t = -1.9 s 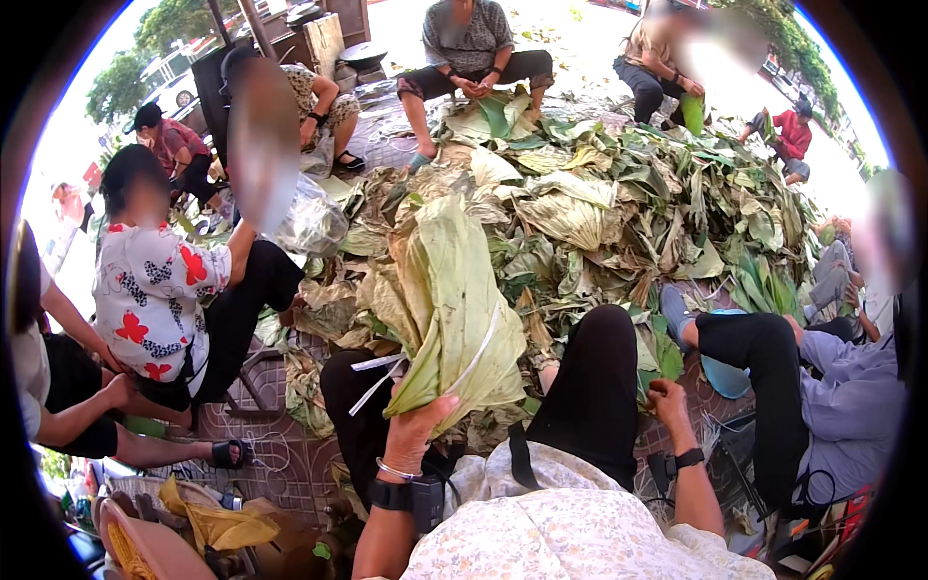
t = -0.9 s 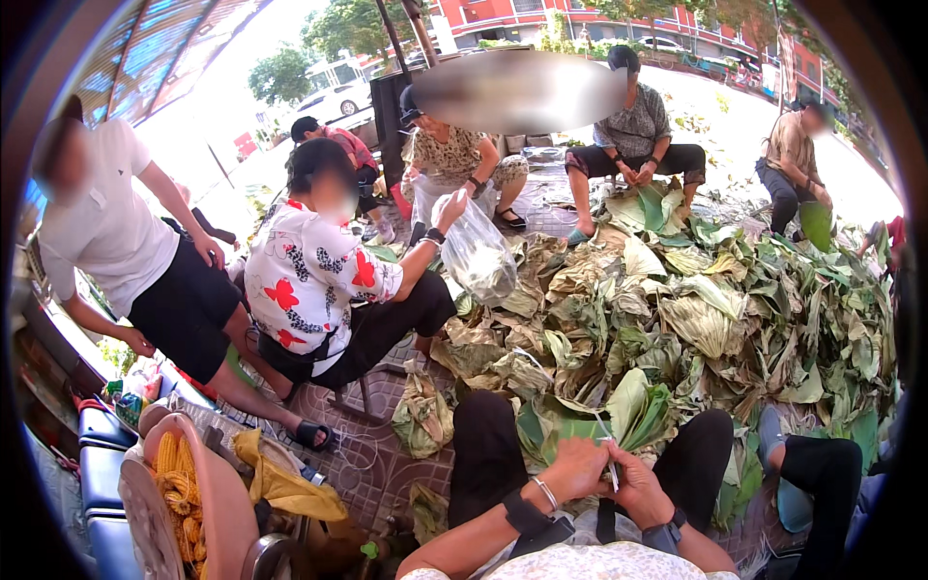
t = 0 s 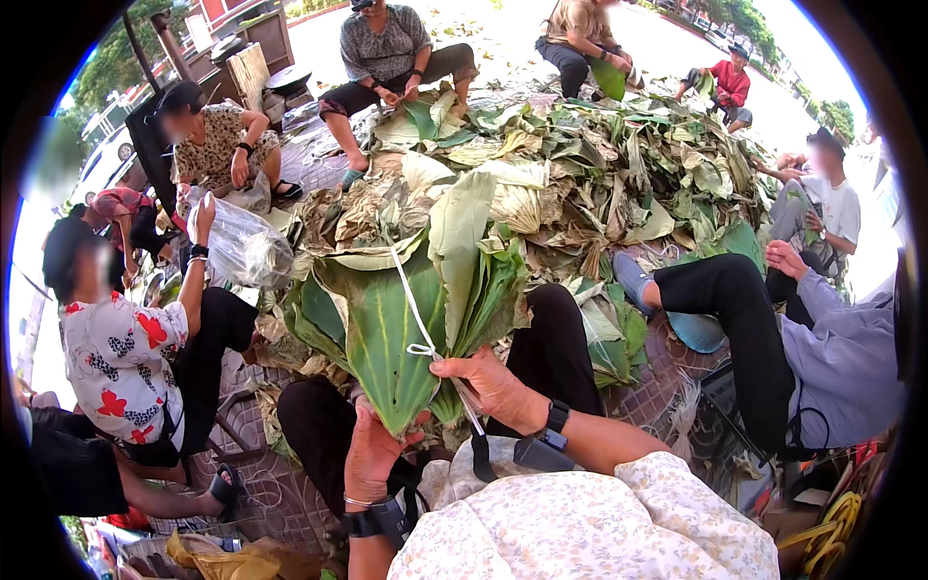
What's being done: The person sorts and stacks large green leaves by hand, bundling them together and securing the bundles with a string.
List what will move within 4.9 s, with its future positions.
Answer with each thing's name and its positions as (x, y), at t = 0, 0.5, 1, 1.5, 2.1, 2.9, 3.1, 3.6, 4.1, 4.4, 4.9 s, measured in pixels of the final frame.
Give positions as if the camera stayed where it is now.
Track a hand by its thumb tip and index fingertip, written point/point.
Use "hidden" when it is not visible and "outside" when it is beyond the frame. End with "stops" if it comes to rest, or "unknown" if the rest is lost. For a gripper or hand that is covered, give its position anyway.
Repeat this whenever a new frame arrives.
bundle of green leaves tied with white string: (412, 312) (398, 337) (363, 342) (368, 337) (361, 339) (374, 333) (401, 308) (415, 325) (430, 343) (395, 375) (407, 388)
left hand: (351, 406)/(396, 395) (403, 401)/(401, 376) (368, 404)/(368, 391) (368, 407)/(368, 393) (364, 410)/(371, 394) (377, 436)/(370, 405) (395, 430)/(383, 408) (408, 426)/(393, 401) (413, 437)/(405, 410) (354, 398)/(399, 392) (384, 404)/(347, 373)
right hand: (437, 367)/(426, 343) (440, 382)/(426, 362) (469, 338)/(464, 335) (470, 312)/(467, 325) (468, 320)/(467, 322) (476, 314)/(475, 322) (472, 318)/(469, 323) (447, 377)/(433, 339) (427, 381)/(408, 371) (427, 382)/(407, 372) (438, 367)/(418, 351)

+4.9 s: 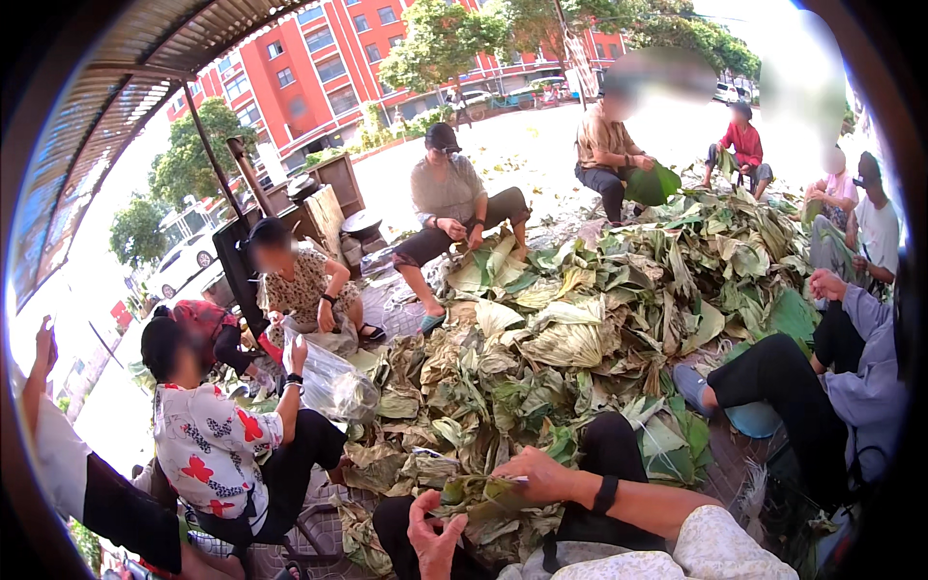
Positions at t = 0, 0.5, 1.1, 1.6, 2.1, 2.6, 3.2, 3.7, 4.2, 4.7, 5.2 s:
left hand: (467, 519)/(437, 496) (474, 535)/(447, 499) (475, 525)/(455, 506) (473, 517)/(459, 502) (462, 526)/(430, 507) (461, 533)/(430, 510) (464, 534)/(435, 511) (463, 538)/(434, 513) (478, 536)/(448, 509) (481, 536)/(448, 509) (474, 541)/(444, 515)
right hand: (511, 491)/(495, 480) (500, 510)/(487, 504) (496, 510)/(493, 502) (502, 506)/(494, 485) (560, 437)/(555, 429) (532, 428)/(528, 419) (526, 441)/(525, 437) (547, 386)/(542, 390) (515, 486)/(505, 472) (510, 498)/(509, 491) (531, 406)/(530, 414)

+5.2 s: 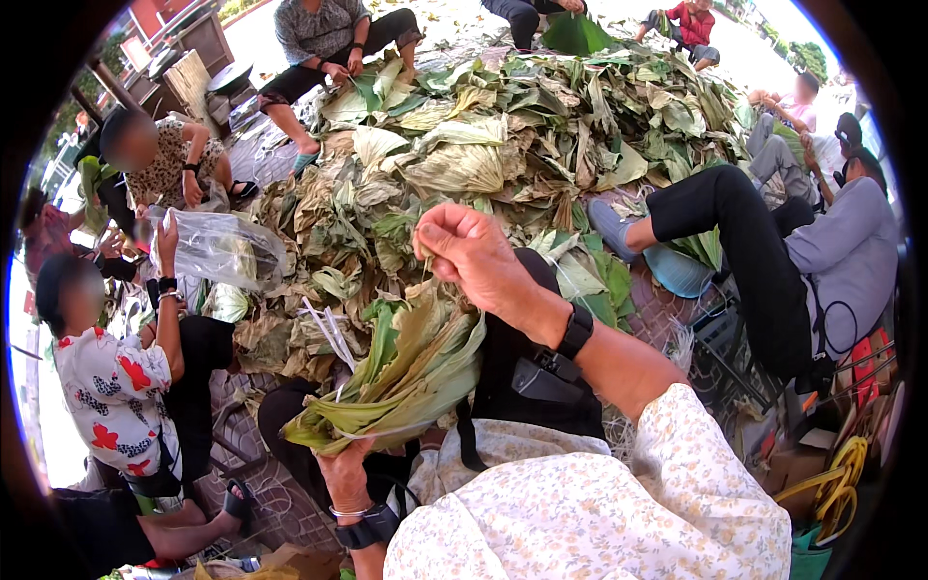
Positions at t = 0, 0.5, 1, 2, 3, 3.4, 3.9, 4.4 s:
bundle of green leaves tied with white string: (399, 377) (408, 383) (398, 380) (420, 367) (402, 375) (391, 392) (393, 384) (401, 369)
left hand: (373, 431)/(331, 399) (380, 434)/(335, 398) (376, 431)/(332, 398) (375, 417)/(336, 380) (374, 434)/(322, 395) (381, 431)/(334, 393) (384, 427)/(339, 388) (377, 431)/(337, 398)
right hand: (417, 234)/(416, 246) (417, 325)/(413, 301) (404, 302)/(409, 296) (422, 328)/(420, 314) (447, 252)/(441, 248) (422, 363)/(411, 349) (411, 328)/(413, 329) (457, 225)/(454, 234)

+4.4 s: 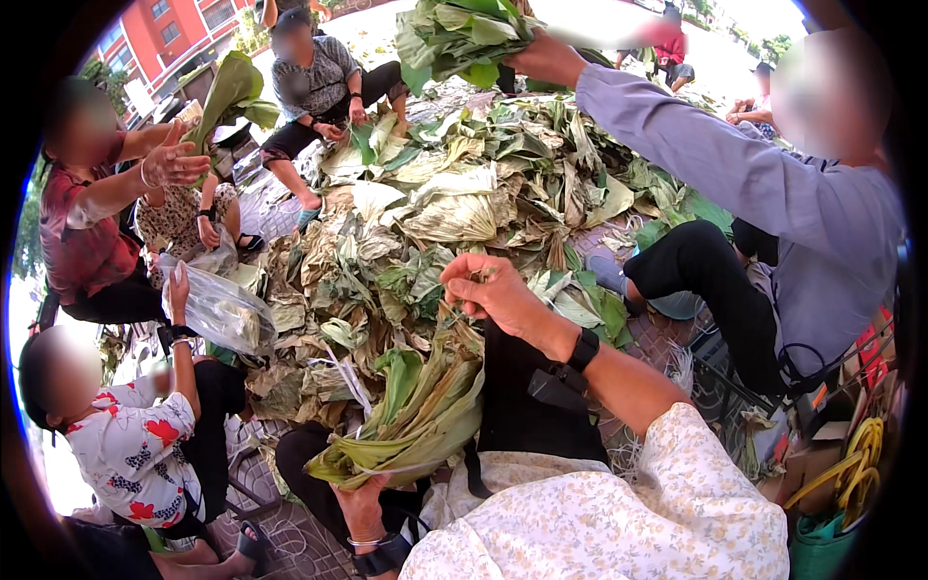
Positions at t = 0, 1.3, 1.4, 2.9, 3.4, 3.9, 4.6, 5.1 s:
right hand: (449, 283)/(447, 290) (431, 380)/(429, 369) (432, 380)/(430, 369) (436, 374)/(437, 366) (451, 335)/(448, 346) (456, 350)/(448, 352) (457, 355)/(450, 358) (449, 357)/(442, 363)

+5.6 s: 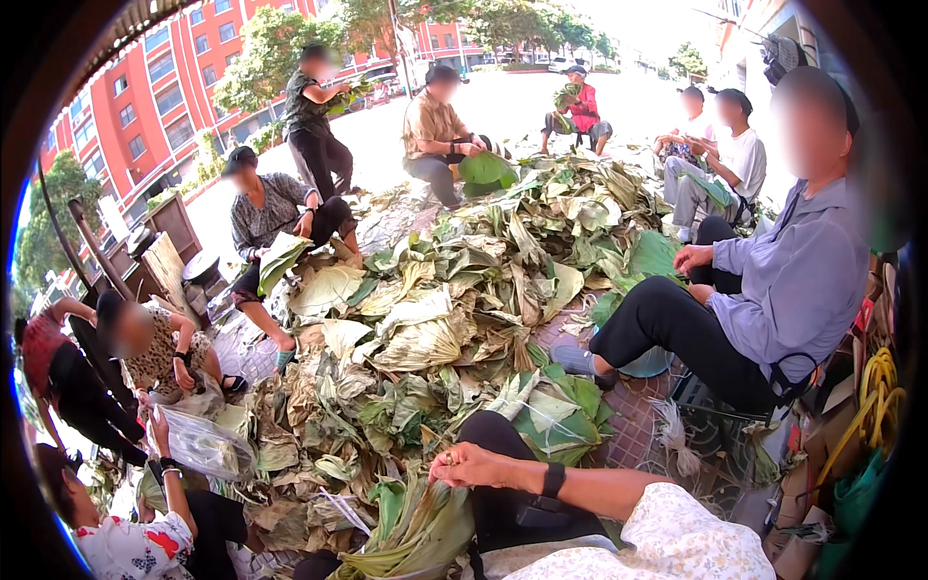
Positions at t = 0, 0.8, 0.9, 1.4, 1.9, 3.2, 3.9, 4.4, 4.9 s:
left hand: (385, 569)/(350, 542) (366, 570)/(345, 538) (365, 568)/(346, 536) outside/(375, 566) outside/(371, 570) outside/(342, 573) outside/(340, 578) outside/(347, 562) outside/(353, 562)
right hand: (433, 473)/(432, 483) (435, 475)/(435, 485) (436, 476)/(439, 485) (434, 480)/(441, 489) (434, 482)/(445, 491) (427, 448)/(428, 448) (416, 472)/(416, 462) (418, 478)/(415, 464) (412, 466)/(408, 461)

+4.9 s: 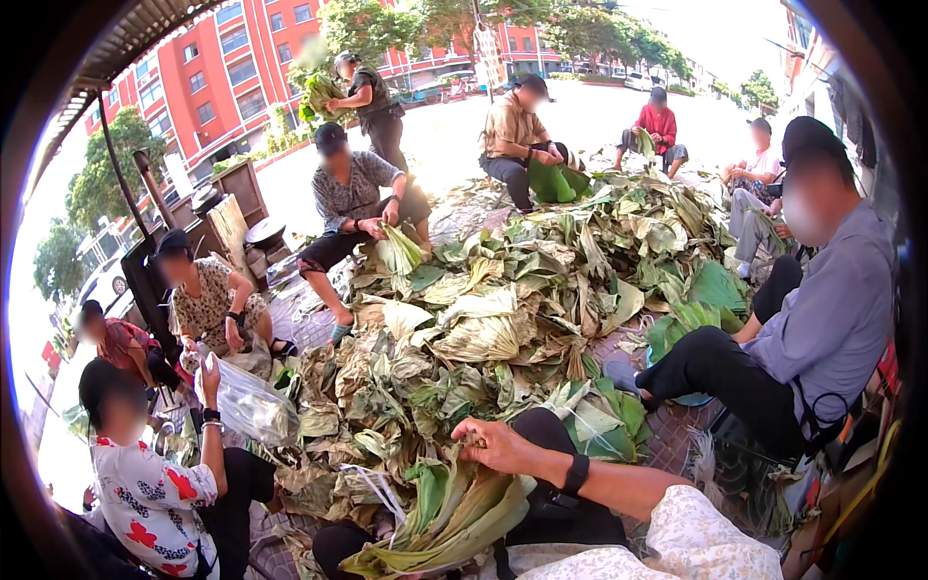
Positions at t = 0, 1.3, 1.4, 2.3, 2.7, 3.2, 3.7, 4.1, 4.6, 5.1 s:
bundle of green leaves tied with white string: (447, 519) (450, 519) (452, 520) (423, 519) (429, 517) (428, 524) (427, 526) (425, 528) (412, 527) (416, 522)
left hand: (416, 570)/(379, 535) (419, 572)/(397, 548) (420, 573)/(394, 551) outside/(345, 558) (387, 573)/(357, 550) outside/(347, 559) outside/(353, 561) outside/(353, 565) outside/(350, 566) outside/(350, 565)
right hand: (463, 449)/(460, 444) (465, 421)/(470, 427) (474, 408)/(479, 414) (435, 463)/(440, 463) (429, 433)/(437, 439) (462, 395)/(460, 399) (444, 412)/(452, 421) (445, 433)/(444, 446) (460, 392)/(462, 403) (430, 442)/(438, 450)

